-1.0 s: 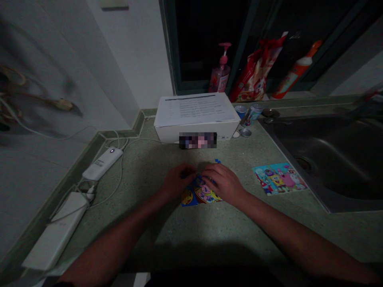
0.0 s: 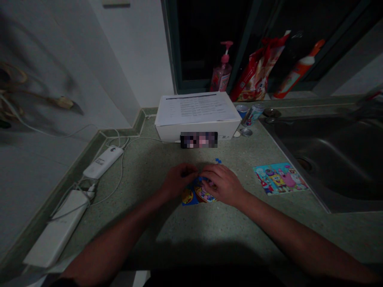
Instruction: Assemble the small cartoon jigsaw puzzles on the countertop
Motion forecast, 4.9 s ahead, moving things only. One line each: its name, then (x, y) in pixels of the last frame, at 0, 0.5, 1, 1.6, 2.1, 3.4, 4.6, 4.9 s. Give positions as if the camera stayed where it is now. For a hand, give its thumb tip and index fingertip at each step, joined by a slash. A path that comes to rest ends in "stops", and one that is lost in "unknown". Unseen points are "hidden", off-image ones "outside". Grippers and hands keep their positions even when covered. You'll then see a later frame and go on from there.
left hand: (197, 174)/(196, 173) (197, 175)/(197, 172) (196, 175)/(197, 174) (195, 174)/(194, 172) (195, 177)/(198, 176) (198, 179)/(199, 179) (195, 182)/(197, 182) (184, 166)/(186, 166)
right hand: (203, 181)/(198, 177) (205, 180)/(200, 176) (204, 180)/(201, 176) (203, 179)/(201, 175) (208, 174)/(202, 171) (207, 175)/(202, 172) (217, 166)/(212, 162) (227, 161)/(225, 161)

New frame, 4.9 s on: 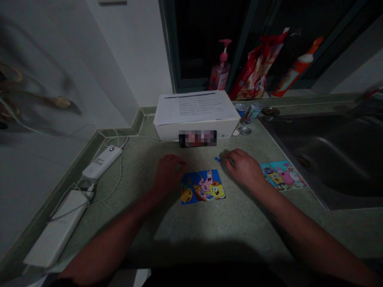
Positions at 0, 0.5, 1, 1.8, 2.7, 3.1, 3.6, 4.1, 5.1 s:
small blue puzzle piece: (217, 159) (217, 160) (218, 160) (200, 176) (200, 174) (199, 174) (199, 174) hidden hidden
left hand: (183, 165)/(185, 165) (178, 161)/(180, 160) (179, 162)/(181, 162) (196, 179)/(199, 176) (195, 179)/(199, 178) (192, 175)/(194, 173) (193, 175)/(195, 173) (183, 176)/(188, 176) (185, 177)/(190, 178)
right hand: (226, 160)/(224, 160) (219, 160)/(219, 160) (221, 162)/(220, 161) (206, 177)/(203, 178) stops

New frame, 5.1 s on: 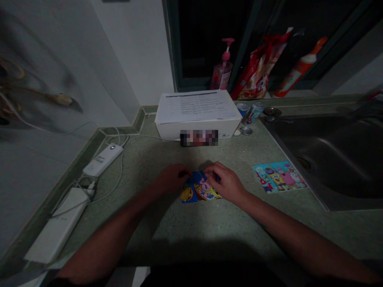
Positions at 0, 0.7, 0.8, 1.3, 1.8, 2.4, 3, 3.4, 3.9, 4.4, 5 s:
left hand: (186, 176)/(191, 177) (187, 176)/(191, 177) (187, 176)/(191, 177) (189, 178)/(192, 179) (189, 180)/(192, 179) (188, 179)/(192, 179) (190, 177)/(191, 180) (189, 176)/(190, 178) (188, 177)/(190, 179) (179, 178)/(181, 179) (179, 202)/(184, 191)
right hand: (208, 174)/(205, 175) (207, 174)/(204, 175) (208, 174)/(205, 175) (207, 174)/(204, 175) (208, 174)/(205, 174) (208, 174)/(204, 175) (207, 176)/(204, 176) (207, 176)/(204, 175) (207, 175)/(204, 174) (226, 170)/(221, 165) (216, 196)/(211, 183)

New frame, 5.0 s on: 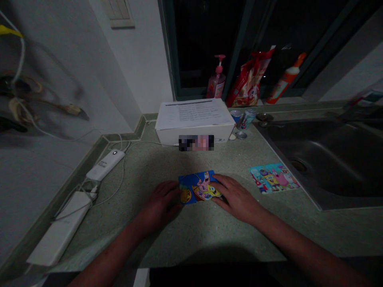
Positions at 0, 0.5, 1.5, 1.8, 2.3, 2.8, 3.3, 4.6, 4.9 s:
dark blue cartoon jigsaw puzzle: (199, 187) (204, 178) (213, 168) (213, 167) (213, 168) (213, 168) (213, 167) (228, 158) (228, 158)
turquoise cartoon jigsaw puzzle: (274, 178) (274, 178) (274, 178) (274, 178) (274, 178) (274, 178) (274, 178) (274, 176) (282, 173)
left hand: (178, 204)/(183, 193) (186, 193)/(190, 184) (195, 181)/(198, 172) (195, 177)/(199, 172) (184, 171)/(186, 171) (186, 174)/(188, 173) (194, 179)/(197, 172) (212, 169)/(215, 163) (210, 171)/(214, 165)
right hand: (214, 198)/(208, 185) (220, 187)/(214, 177) (234, 176)/(227, 171) (233, 176)/(227, 172) (247, 167)/(242, 163) (246, 168)/(241, 164) (234, 176)/(229, 170) (275, 183)/(271, 175) (253, 176)/(251, 165)

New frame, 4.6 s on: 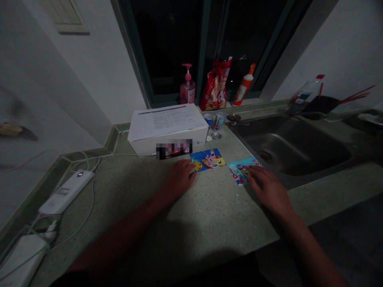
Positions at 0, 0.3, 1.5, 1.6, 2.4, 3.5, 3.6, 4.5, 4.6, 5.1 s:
dark blue cartoon jigsaw puzzle: (207, 160) (207, 160) (207, 160) (208, 160) (215, 155) (228, 149) stops
turquoise cartoon jigsaw puzzle: (246, 171) (250, 168) (245, 181) (244, 181) (246, 181) (245, 180) (244, 180) (226, 184) (218, 185) (180, 189)
left hand: (194, 173)/(196, 167) (192, 176)/(195, 169) (194, 175)/(198, 170) (195, 175)/(199, 170) (206, 168)/(208, 164) (219, 159)/(220, 157) (220, 159)/(220, 157) (217, 204)/(215, 184) (210, 208)/(207, 186) (173, 206)/(175, 190)
right hand: (248, 177)/(244, 169) (230, 173)/(227, 163) (239, 184)/(237, 172) (242, 183)/(240, 172) (247, 183)/(247, 175) (247, 183)/(246, 175) (247, 183)/(246, 175) (233, 190)/(231, 181) (226, 193)/(223, 183) (195, 199)/(187, 189)

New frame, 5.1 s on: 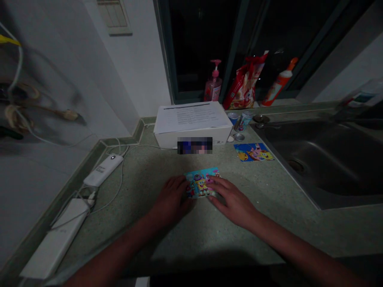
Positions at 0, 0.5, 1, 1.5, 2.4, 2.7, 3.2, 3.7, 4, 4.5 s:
left hand: (189, 199)/(192, 185) (187, 193)/(188, 180) (192, 198)/(190, 177) (193, 197)/(192, 176) (191, 188)/(192, 173) (194, 191)/(192, 174) (193, 196)/(191, 174) stops
right hand: (211, 197)/(205, 186) (207, 181)/(202, 175) (207, 182)/(204, 172) (208, 178)/(202, 170) (212, 174)/(203, 171) (214, 173)/(205, 171) (215, 172)/(205, 169) (210, 179)/(204, 171) (208, 182)/(203, 171) (211, 178)/(204, 171)

